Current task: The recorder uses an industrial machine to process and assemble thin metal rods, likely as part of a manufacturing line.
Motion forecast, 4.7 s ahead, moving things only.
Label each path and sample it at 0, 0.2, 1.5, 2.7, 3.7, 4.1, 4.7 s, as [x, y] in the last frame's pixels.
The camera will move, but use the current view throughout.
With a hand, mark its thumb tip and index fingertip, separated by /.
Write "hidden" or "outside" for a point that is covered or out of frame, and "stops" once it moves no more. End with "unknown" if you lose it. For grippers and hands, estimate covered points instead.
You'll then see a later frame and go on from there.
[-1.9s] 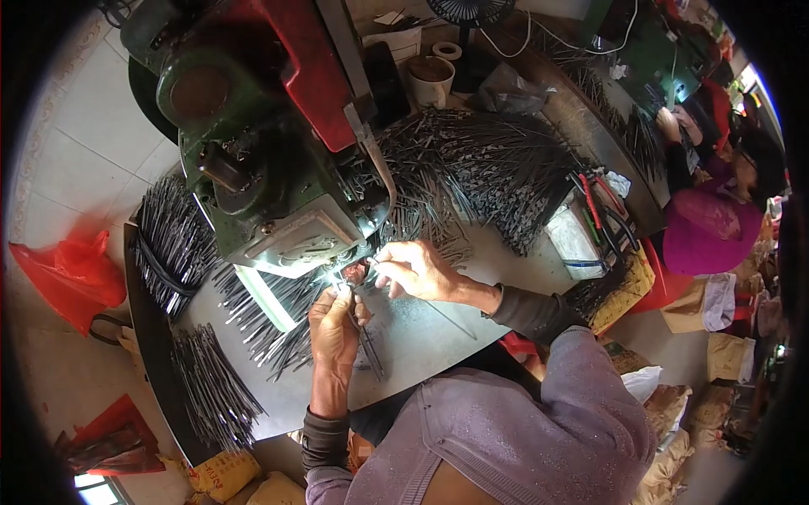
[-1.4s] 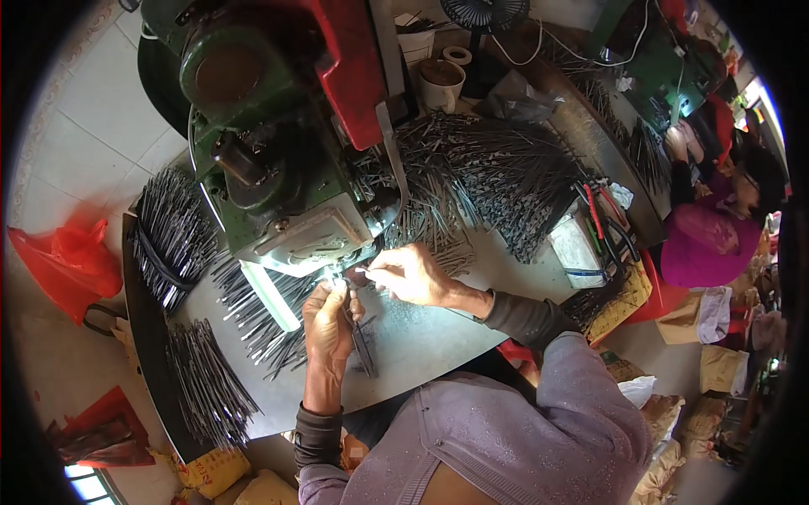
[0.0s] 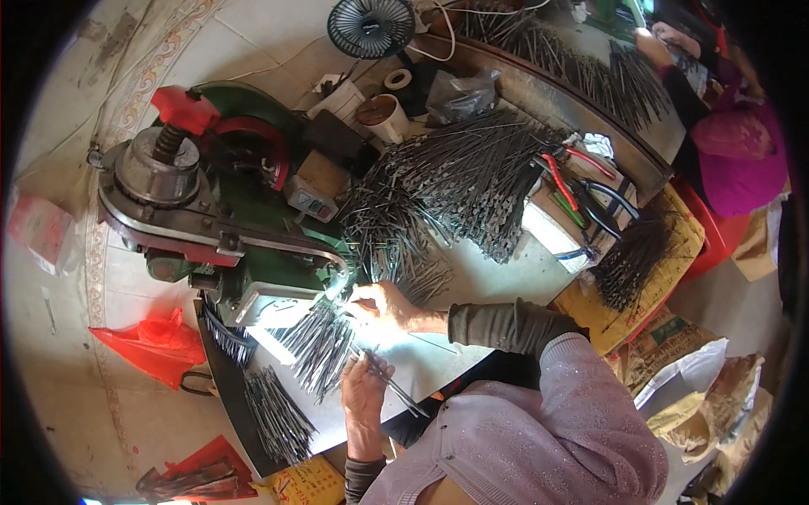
folded black metal rib assembly: [394, 386] [396, 384] [379, 366] [377, 379] [375, 376] [380, 372] [390, 400]
thin metal wire rod: [407, 331] [405, 332] [406, 333] [397, 351] [418, 337] [404, 336] [408, 337]
left hand: [362, 358]/[366, 355] [358, 355]/[360, 351] [353, 330]/[354, 332] [354, 337]/[359, 338] [330, 343]/[334, 347] [341, 339]/[346, 345] [365, 369]/[368, 368]
right hand: [349, 310]/[354, 309] [352, 313]/[355, 311] [361, 319]/[358, 316] [365, 339]/[369, 338] [373, 344]/[375, 342] [361, 335]/[358, 330] [361, 333]/[362, 333]

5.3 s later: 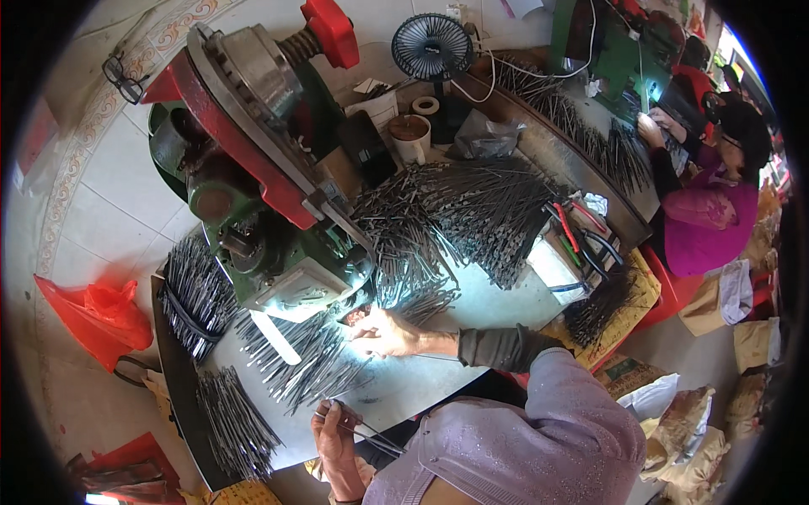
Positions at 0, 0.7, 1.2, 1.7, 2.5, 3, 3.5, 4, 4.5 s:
folded black metal rib assembly: [367, 433] [369, 385] [364, 379] [364, 372] [365, 360] [367, 360] [374, 353] stops
thin metal wire rod: [404, 352] [408, 352] [403, 349] [398, 341] [401, 325] [402, 317] [391, 346] [392, 338] [398, 327]
left hand: [336, 407]/[335, 407] [346, 349]/[347, 351] [345, 344]/[347, 343] [347, 327]/[341, 316] [352, 313]/[343, 300] [352, 311]/[349, 299] [354, 308]/[347, 300] [346, 297]/[354, 304] [351, 301]/[345, 297]
right hand: [355, 345]/[358, 346] [356, 345]/[353, 341] [355, 335]/[360, 335] [355, 319]/[357, 320] [361, 299]/[360, 297] [360, 293]/[370, 307] [372, 331]/[386, 348] [369, 320]/[385, 337] [372, 311]/[386, 333]

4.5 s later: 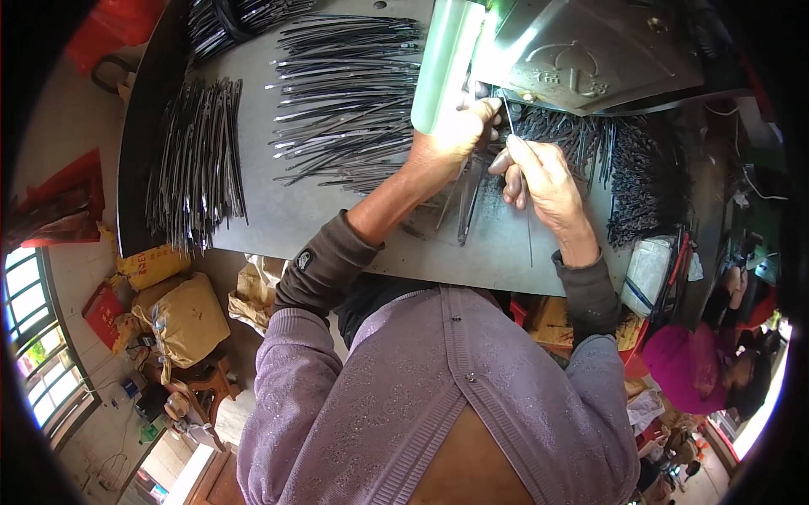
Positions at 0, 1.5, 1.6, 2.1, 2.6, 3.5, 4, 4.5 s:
folded black metal rib assembly: [473, 177] [473, 180] [471, 180] [390, 198] hidden hidden hidden hidden
thin metal wire rod: [522, 181] [508, 188] [505, 189] hidden hidden hidden hidden hidden
short black metal strut: hidden hidden hidden hidden [515, 154] [495, 151] [497, 140] [506, 130]
left hand: [500, 106]/[491, 93] [502, 106]/[499, 102] [501, 105]/[499, 102] [433, 95]/[429, 93] [345, 187]/[340, 166] [467, 123]/[468, 113] [469, 120]/[475, 110] [481, 102]/[484, 96]
right hand: [514, 139]/[497, 171] [502, 142]/[489, 176] [500, 141]/[487, 175] [538, 174]/[533, 174] [524, 162]/[529, 155] [493, 150]/[492, 149] [495, 136]/[491, 136] [503, 123]/[497, 124]

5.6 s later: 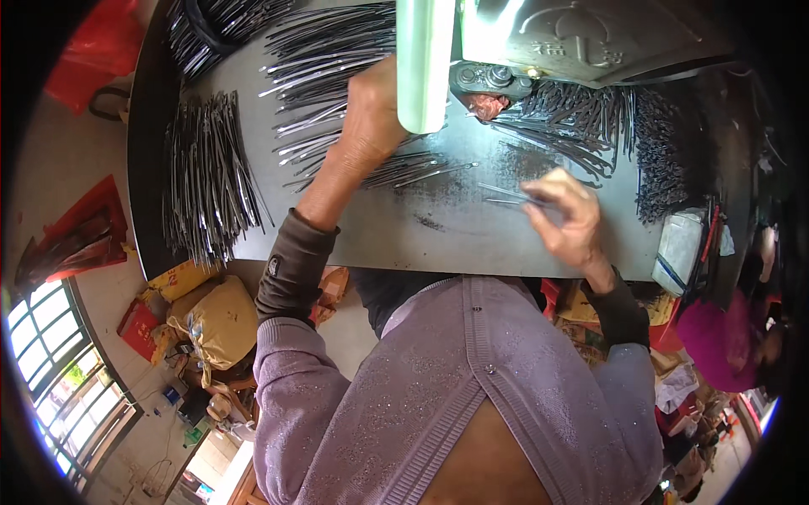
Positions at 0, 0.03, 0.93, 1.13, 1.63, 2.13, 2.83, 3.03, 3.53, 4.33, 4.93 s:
long black metal rib: hidden hidden [469, 111] [467, 108] [489, 88] [489, 89] [500, 160] [497, 158] [455, 159] [442, 137] [456, 96]
short black metal strut: hidden hidden [501, 106] [500, 105] [518, 106] [512, 104] [515, 115] [514, 112] [519, 129] hidden hidden
short black metal strut: [516, 198] [520, 204] [521, 109] [520, 110] [531, 112] [530, 106] [538, 115] [535, 116] [538, 118] hidden hidden
left hand: [430, 82]/[434, 68] [434, 81]/[440, 67] [482, 120]/[478, 90] [481, 117]/[476, 88] [501, 95]/[499, 78] [504, 90]/[499, 77] [503, 78]/[503, 80] [501, 74]/[499, 75] [502, 79]/[494, 96] [450, 129]/[442, 152] [439, 79]/[459, 81]
right hand: [531, 199]/[530, 189] [531, 204]/[528, 194] [506, 120]/[506, 125] [504, 119]/[505, 123] [517, 100]/[516, 104] [513, 99]/[508, 108] [516, 124]/[508, 130] [514, 118]/[506, 122] [527, 118]/[518, 123] [507, 101]/[472, 102] [593, 84]/[559, 73]

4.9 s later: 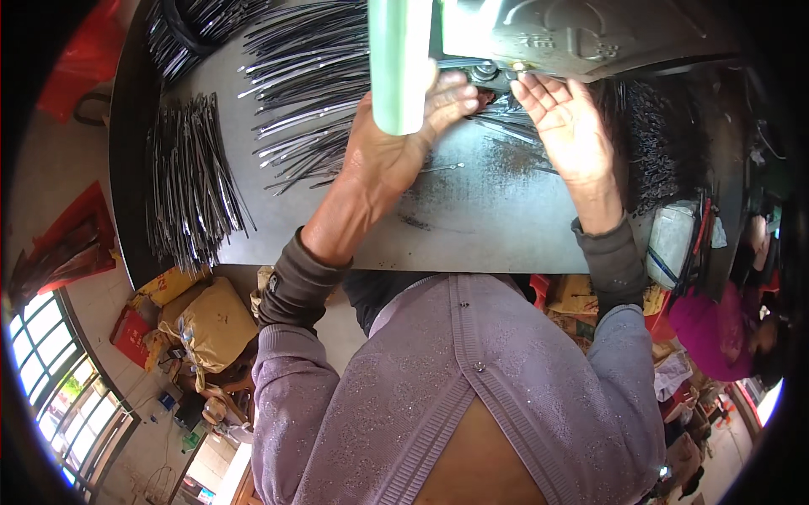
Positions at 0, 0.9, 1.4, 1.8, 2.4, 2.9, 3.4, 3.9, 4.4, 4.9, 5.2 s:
long black metal rib: [436, 91] [450, 70] [498, 179] [451, 166] [441, 171] [440, 162] [438, 166] [453, 158] [442, 165] [325, 183] hidden
thin metal wire rod: hidden hidden [634, 147] [531, 143] [518, 170] [523, 164] [515, 151] [498, 167] [503, 171] hidden hidden
left hand: [418, 74]/[440, 75] [393, 57]/[403, 60] [472, 122]/[482, 118] [469, 99]/[474, 102] [475, 99]/[472, 79] [482, 85]/[480, 68] [481, 87]/[480, 78] [494, 70]/[469, 49] [492, 72]/[477, 60] [351, 73]/[351, 64] [302, 147]/[297, 131]
right hand: [581, 76]/[544, 65] [554, 95]/[526, 92] [624, 157]/[622, 145] [503, 112]/[499, 98] [493, 99]/[484, 100] [503, 85]/[490, 87] [499, 88]/[487, 118] [489, 114]/[481, 150] [496, 119]/[481, 157] [507, 195]/[503, 187] [564, 186]/[567, 179]

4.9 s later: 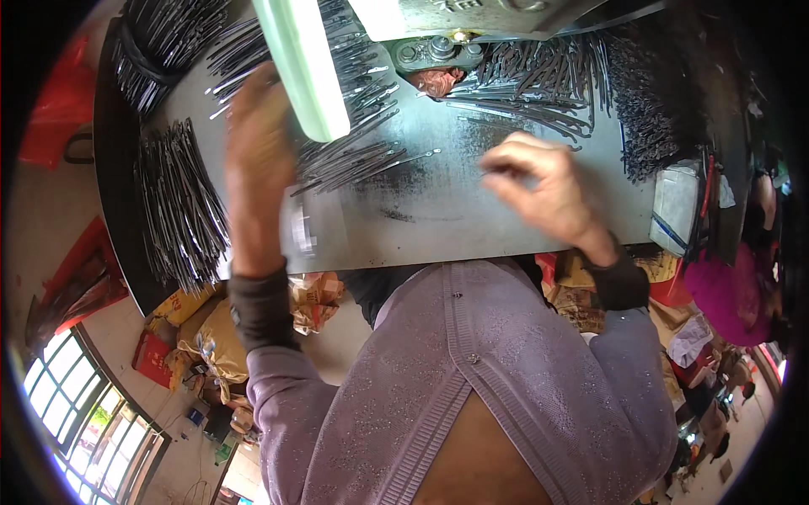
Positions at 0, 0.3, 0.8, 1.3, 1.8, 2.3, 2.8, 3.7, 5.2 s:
long black metal rib: hidden hidden [413, 111] [414, 102] [431, 71] hidden hidden [325, 167] [415, 179]
short black metal strut: hidden [546, 157] [480, 134] [464, 108] [478, 86] [483, 84] [448, 116] [481, 149] [465, 103]
short black metal strut: hidden hidden hidden hidden hidden hidden hidden [498, 152] [480, 94]
left hand: [309, 75]/[310, 66] [279, 155]/[272, 139] [426, 116]/[421, 110] [432, 87]/[429, 77] [444, 53]/[441, 47] [430, 69]/[442, 48] [389, 108]/[382, 84] [422, 99]/[412, 100] [422, 100]/[437, 79]
right hand: [493, 176]/[488, 168] [556, 159]/[558, 152] [480, 143]/[479, 127] [458, 110]/[453, 101] [470, 70]/[461, 63] [473, 71]/[468, 68] [444, 96]/[427, 114] [495, 160]/[497, 150] [470, 116]/[473, 115]

